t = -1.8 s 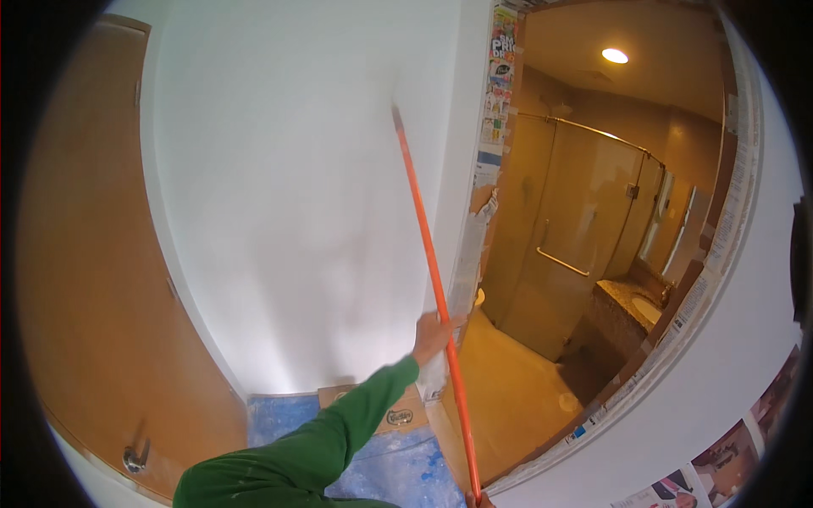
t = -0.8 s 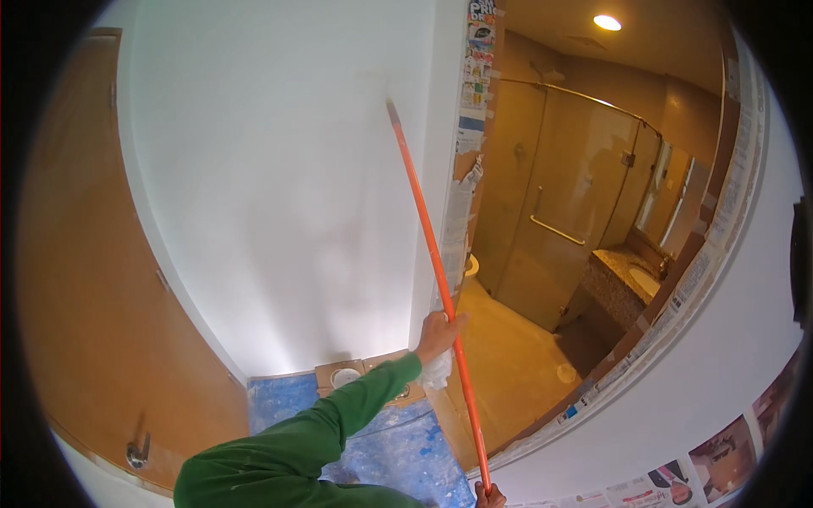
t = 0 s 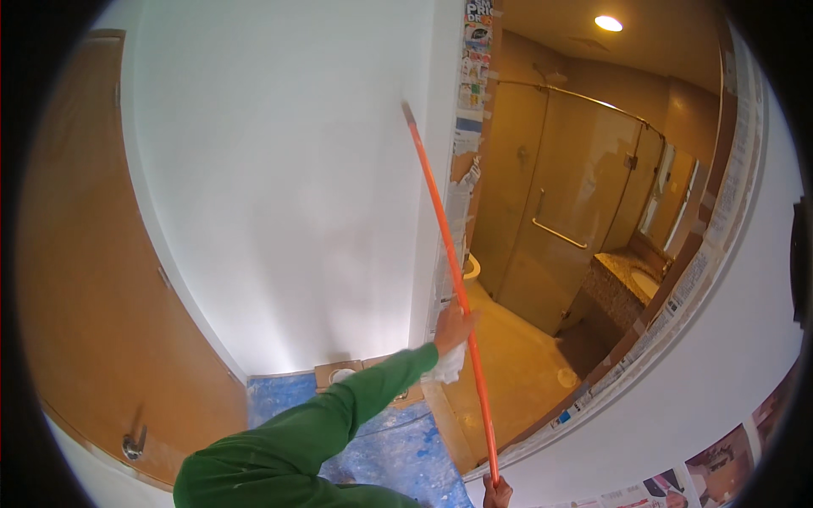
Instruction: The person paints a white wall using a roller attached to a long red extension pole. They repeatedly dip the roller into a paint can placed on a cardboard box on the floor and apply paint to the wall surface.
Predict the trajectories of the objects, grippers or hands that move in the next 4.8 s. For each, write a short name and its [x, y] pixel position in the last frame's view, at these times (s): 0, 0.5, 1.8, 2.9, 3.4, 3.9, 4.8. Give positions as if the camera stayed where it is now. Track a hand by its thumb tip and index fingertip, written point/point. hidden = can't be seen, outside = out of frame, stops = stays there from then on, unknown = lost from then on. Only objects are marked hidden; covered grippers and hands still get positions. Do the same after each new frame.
paint roller on red extension pole: [459, 287] [482, 178] [457, 306] [381, 255] [373, 333] [360, 355] [416, 447]
white rag: [447, 363] [469, 251] [456, 388] [372, 333] [367, 410] [379, 438] [410, 470]
left hand: [480, 313]/[465, 318] [502, 186]/[485, 205] [479, 327]/[468, 347] [397, 267]/[387, 293] [387, 361]/[377, 376] [395, 394]/[390, 398] [413, 435]/[410, 442]
right hand: [486, 478]/[490, 484] [516, 387]/[509, 398] [503, 499]/[504, 504] [434, 473]/[440, 477] outside [472, 504]/[478, 507] [486, 507]/[497, 503]

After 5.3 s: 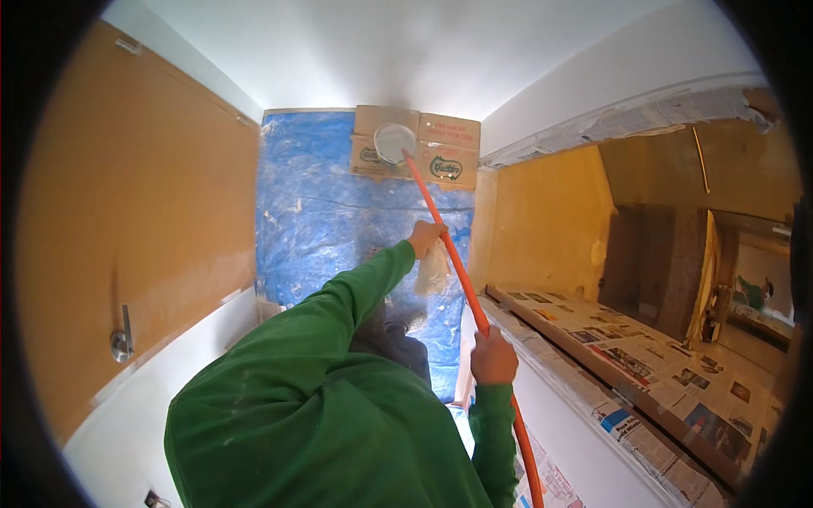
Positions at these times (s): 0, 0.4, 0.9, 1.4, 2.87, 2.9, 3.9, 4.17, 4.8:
paint roller on red extension pole: [460, 271] [459, 264] [453, 273] [448, 285] [531, 257] [539, 262] [460, 275] [450, 269] [437, 241]
white rag: [433, 268] [434, 278] [428, 274] [425, 283] [500, 347] [509, 345] [431, 292] [425, 281] [415, 263]
left hand: [447, 228]/[442, 234] [450, 233]/[445, 239] [445, 236]/[440, 241] [440, 254]/[434, 253] [546, 316]/[539, 313] [553, 313]/[545, 308] [464, 253]/[453, 257] [450, 246]/[445, 246] [438, 231]/[435, 236]
right hand: [480, 336]/[489, 338] [483, 339]/[491, 340] [467, 330]/[474, 330] [462, 346]/[472, 339] [479, 435]/[475, 438] [481, 435]/[476, 436] [444, 448]/[443, 446] [450, 439]/[441, 442] [448, 362]/[443, 366]

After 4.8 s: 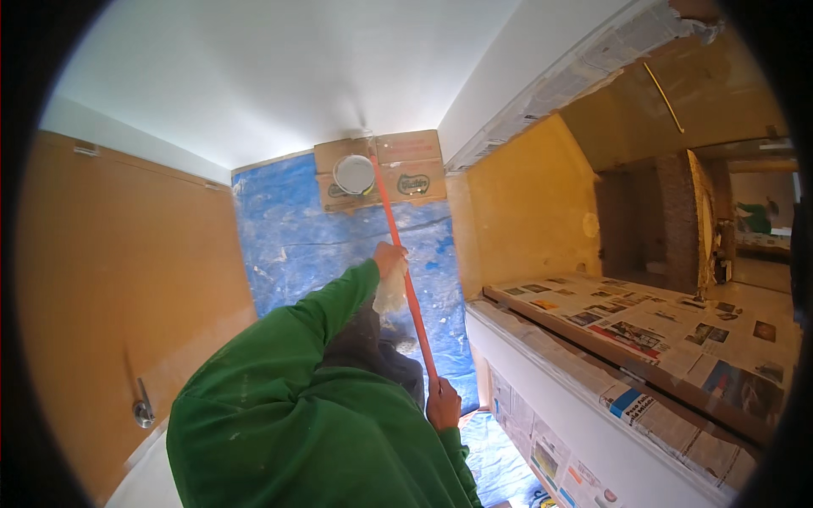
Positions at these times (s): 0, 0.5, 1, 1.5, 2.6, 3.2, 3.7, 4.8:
paint roller on red extension pole: [403, 264] [412, 296] [433, 323] [459, 313] [449, 294] [427, 293] [407, 261] [447, 294]
white rag: [391, 288] [398, 343] [411, 401] [422, 425] [422, 395] [412, 348] [397, 296] [422, 370]
left hand: [406, 252]/[405, 257] [419, 300]/[416, 305] [443, 361]/[435, 367] [466, 395]/[452, 392] [466, 355]/[451, 361] [440, 304]/[427, 312] [412, 256]/[405, 261] [452, 322]/[440, 329]
right hand: [436, 379]/[434, 383] [446, 441]/[444, 440] [458, 468]/[448, 468] [460, 466]/[448, 461] [469, 458]/[463, 456] [468, 444]/[461, 447] [447, 385]/[444, 391] [470, 468]/[463, 474]

